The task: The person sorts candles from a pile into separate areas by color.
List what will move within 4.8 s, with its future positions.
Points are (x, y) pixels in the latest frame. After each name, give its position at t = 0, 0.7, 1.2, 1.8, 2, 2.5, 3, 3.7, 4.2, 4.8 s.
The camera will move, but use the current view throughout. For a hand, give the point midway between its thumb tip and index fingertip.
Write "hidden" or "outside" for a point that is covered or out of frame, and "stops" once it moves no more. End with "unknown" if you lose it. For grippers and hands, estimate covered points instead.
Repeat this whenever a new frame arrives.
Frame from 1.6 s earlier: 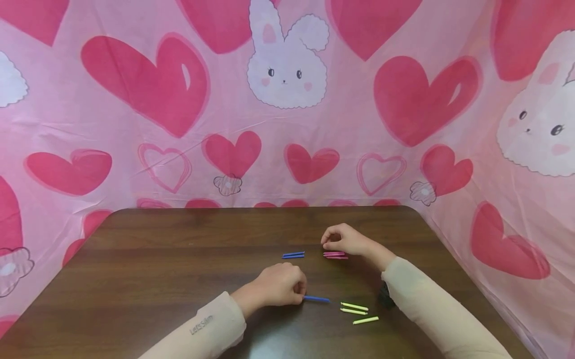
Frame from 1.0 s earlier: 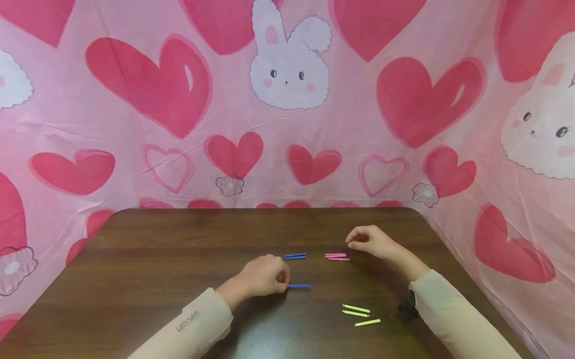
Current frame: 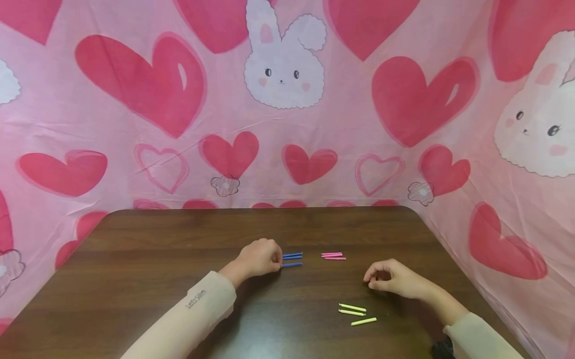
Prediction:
yellow-green candle: (364, 321) (364, 321) (366, 324) (367, 324) (366, 322) (368, 309) (368, 303) (368, 289) (366, 281) (356, 269)
left hand: (278, 270) (279, 265) (280, 263) (283, 266) (288, 269) (304, 280) (319, 292) (336, 311) (338, 316) (340, 318)
right hand: (370, 287) (373, 315) (378, 326) (377, 325) (377, 324) (379, 311) (380, 307) (381, 293) (377, 285) (367, 272)

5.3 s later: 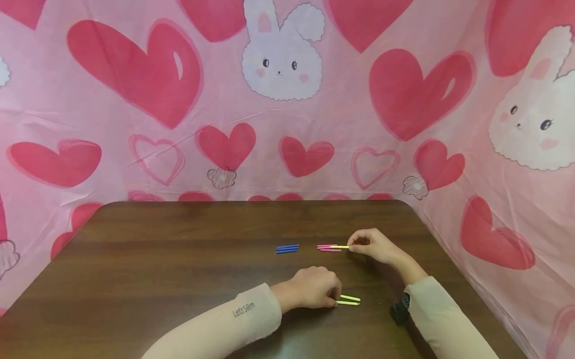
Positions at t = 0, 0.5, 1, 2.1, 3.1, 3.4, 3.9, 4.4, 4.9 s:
yellow-green candle: (341, 246) (329, 236) (319, 235) (312, 238) stops
yellow-green candle: (348, 302) (348, 302) (348, 303) (347, 302) (338, 298) (331, 296) (325, 290) (319, 279) (308, 266)
left hand: (336, 309) (334, 307) (333, 304) (331, 303) (323, 298) (318, 295) (312, 289) (307, 280) (296, 267)
right hand: (351, 250) (337, 240) (327, 237) (320, 239) (324, 238) (330, 239) (348, 244) (364, 255) (367, 271)

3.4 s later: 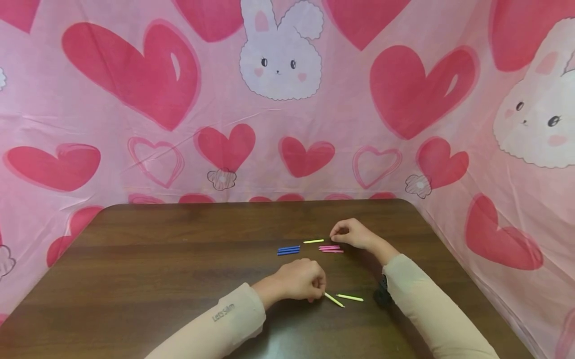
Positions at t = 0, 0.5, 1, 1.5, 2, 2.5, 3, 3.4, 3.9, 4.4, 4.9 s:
yellow-green candle: (333, 299) (326, 292) (321, 282) (309, 268) (306, 250) (306, 243) (307, 239) (311, 236) stops
left hand: (320, 298) (313, 292) (308, 282) (297, 269) (294, 253) (295, 246) (297, 243) (302, 239) stops
right hand: (332, 240) (350, 245) (366, 256) (369, 272) (363, 295) (359, 305) stops

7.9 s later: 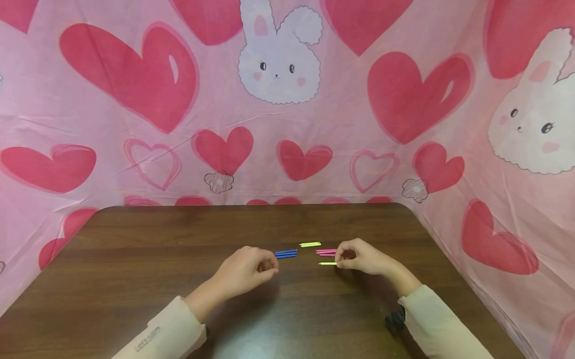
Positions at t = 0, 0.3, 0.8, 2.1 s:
yellow-green candle: (330, 263) (324, 255) (315, 244) (308, 240)
left hand: (276, 276) (265, 281) (237, 286) (169, 298)
right hand: (339, 268) (332, 259) (324, 249) (316, 243)

